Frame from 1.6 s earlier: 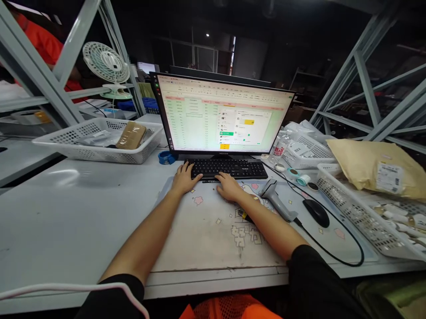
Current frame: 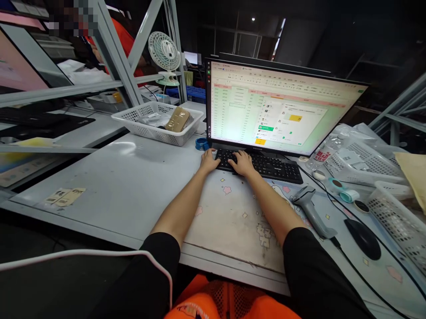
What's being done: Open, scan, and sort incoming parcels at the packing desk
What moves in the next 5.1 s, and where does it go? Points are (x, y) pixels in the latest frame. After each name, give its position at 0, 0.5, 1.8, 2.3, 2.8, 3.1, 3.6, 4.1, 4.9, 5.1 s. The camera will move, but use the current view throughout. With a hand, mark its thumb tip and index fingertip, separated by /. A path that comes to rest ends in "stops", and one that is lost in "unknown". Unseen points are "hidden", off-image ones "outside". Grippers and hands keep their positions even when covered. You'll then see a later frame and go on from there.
black wired computer mouse: (363, 238) (363, 238) (358, 230) stops
left hand: (218, 159)/(215, 151) (217, 158)/(215, 151) (215, 158)/(213, 151) (215, 158)/(212, 151) (215, 158)/(213, 152) (217, 159)/(217, 149) (219, 162)/(225, 153) (219, 156)/(222, 149) stops
right hand: (229, 160)/(233, 154) (230, 155)/(234, 153) (351, 230)/(356, 221) stops

